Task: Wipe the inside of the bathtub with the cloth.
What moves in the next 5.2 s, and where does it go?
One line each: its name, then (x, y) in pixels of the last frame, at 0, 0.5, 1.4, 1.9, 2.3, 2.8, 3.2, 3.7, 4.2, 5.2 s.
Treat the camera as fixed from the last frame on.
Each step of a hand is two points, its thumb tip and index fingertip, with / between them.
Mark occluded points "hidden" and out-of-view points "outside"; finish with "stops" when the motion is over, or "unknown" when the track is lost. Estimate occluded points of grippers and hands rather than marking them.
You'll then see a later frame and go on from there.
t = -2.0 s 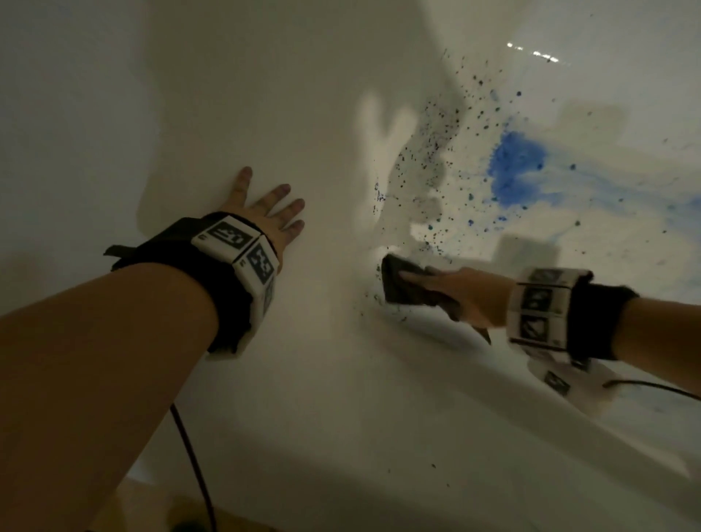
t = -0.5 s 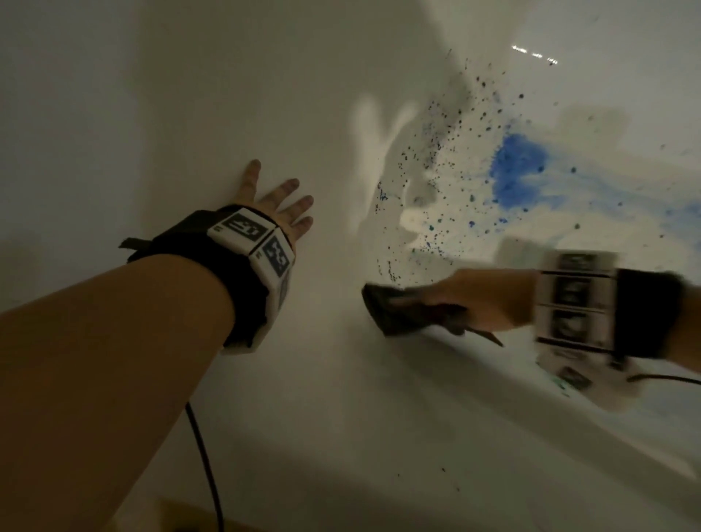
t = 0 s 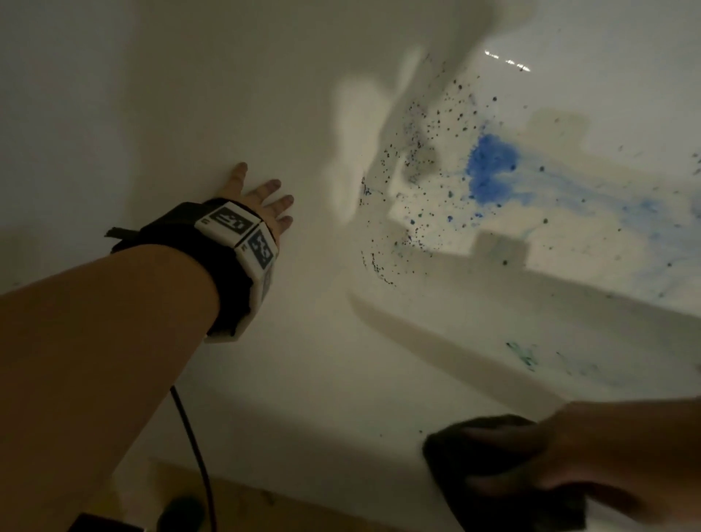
dark grey cleaning cloth: (371, 333) (344, 381) outside outside outside outside outside outside outside outside

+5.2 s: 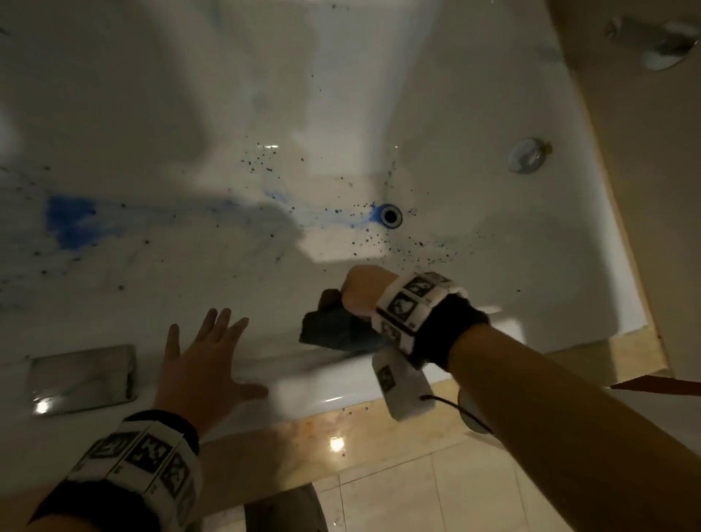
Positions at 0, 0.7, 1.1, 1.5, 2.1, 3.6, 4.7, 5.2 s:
dark grey cleaning cloth: (337, 327) (214, 366) (193, 305) (171, 381) (265, 343) (21, 373) outside outside
left hand: (276, 374)/(245, 303) (121, 385)/(109, 325) (109, 384)/(107, 328) (103, 383)/(107, 329) (110, 389)/(106, 331) outside outside outside
right hand: (329, 304)/(345, 306) (218, 361)/(234, 365) (172, 300)/(198, 308) (164, 377)/(169, 371) (268, 348)/(277, 347) (14, 381)/(14, 383) outside outside

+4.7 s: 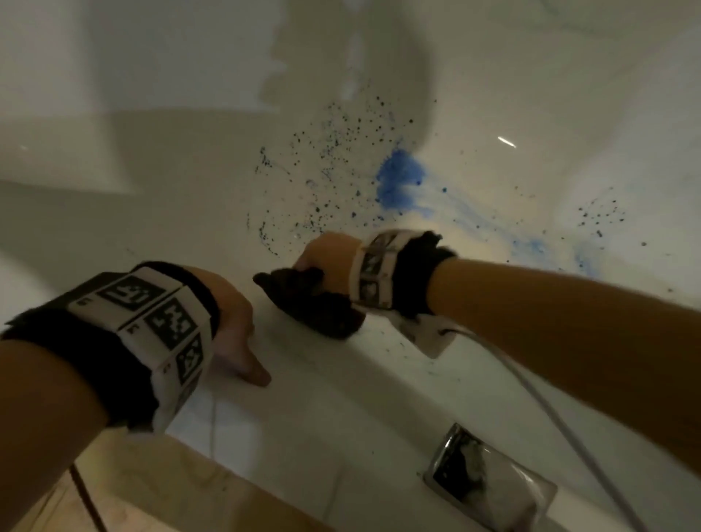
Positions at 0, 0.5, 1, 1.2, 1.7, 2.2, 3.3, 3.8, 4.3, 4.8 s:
dark grey cleaning cloth: (309, 301) (370, 383) (311, 269) (444, 277) (643, 387) outside (607, 393) outside (551, 412) outside
left hand: (275, 374)/(247, 329) (268, 381)/(243, 334) (251, 314)/(252, 276) (367, 288)/(370, 241) (656, 398)/(632, 383) outside (634, 424)/(594, 412) outside (560, 411)/(570, 436) outside
right hand: (300, 282)/(303, 286) (334, 372)/(363, 363) (290, 248)/(326, 267) (442, 273)/(445, 277) (685, 409)/(670, 377) outside outside outside outside outside

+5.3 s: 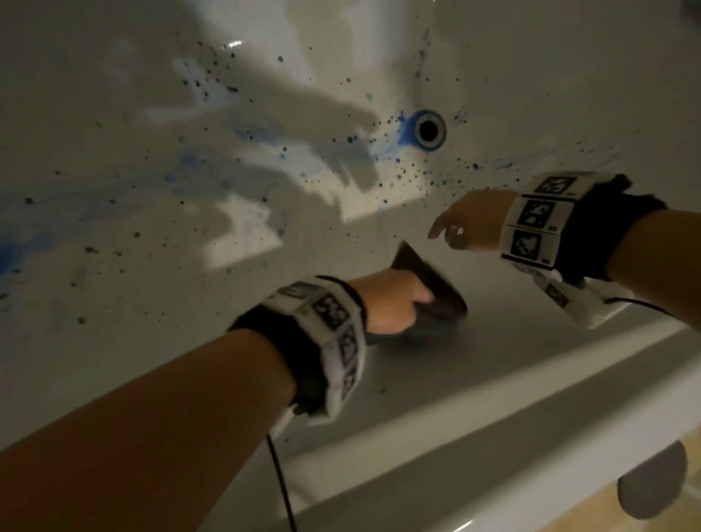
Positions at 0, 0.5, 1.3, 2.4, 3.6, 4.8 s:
dark grey cleaning cloth: (429, 291) (358, 427) (181, 503) (162, 420) (162, 405) outside
left hand: (410, 307)/(432, 309) (337, 492)/(366, 458) outside/(57, 501) outside outside outside
right hand: (451, 227)/(428, 227) (405, 292)/(380, 288) (169, 508)/(173, 461) (160, 421)/(145, 408) (151, 402)/(153, 401) outside

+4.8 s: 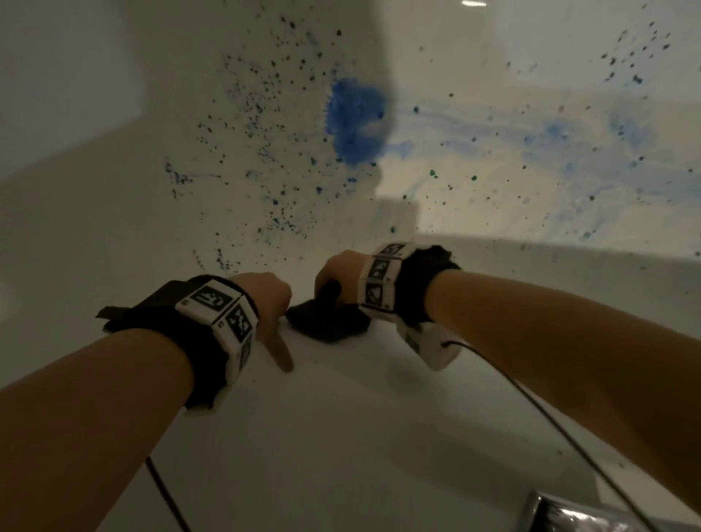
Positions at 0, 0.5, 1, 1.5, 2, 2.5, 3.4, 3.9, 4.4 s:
dark grey cleaning cloth: (328, 317) (475, 400) (421, 401) (285, 348) (277, 331) (227, 301) (178, 313) (47, 370) (71, 344)
left hand: (296, 366)/(280, 314) (282, 379)/(272, 339) (221, 456)/(223, 398) (108, 307)/(131, 242) (75, 217)/(104, 165) (106, 209)/(98, 104) (74, 181)/(90, 102) (41, 177)/(64, 102) outside/(24, 77)
right hand: (329, 313)/(325, 310) (487, 376)/(439, 361) (419, 389)/(381, 364) (282, 335)/(276, 317) (273, 314)/(270, 301) (231, 284)/(240, 280) (175, 290)/(176, 277) (96, 323)/(91, 306) (90, 305)/(92, 293)

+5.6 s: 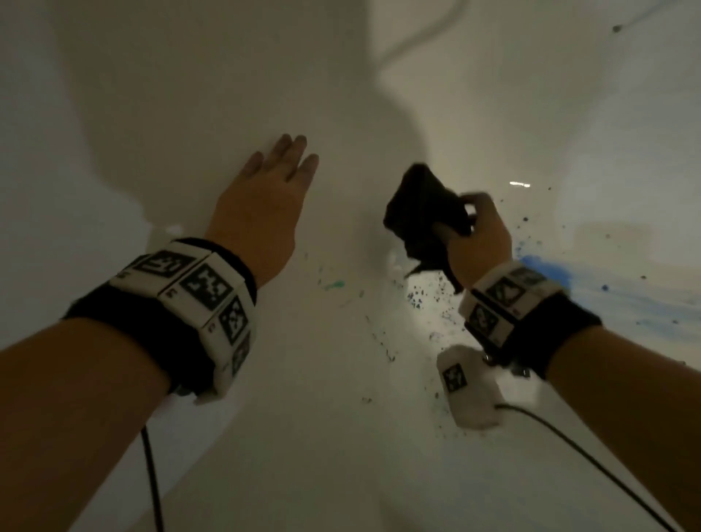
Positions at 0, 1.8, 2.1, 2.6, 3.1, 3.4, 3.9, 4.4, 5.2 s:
dark grey cleaning cloth: (425, 217) (530, 207) outside outside outside outside outside outside outside
left hand: (282, 204)/(315, 140) (301, 226)/(323, 156) outside outside outside outside outside outside outside
right hand: (434, 221)/(449, 200) (526, 212)/(528, 187) outside outside outside outside outside outside outside

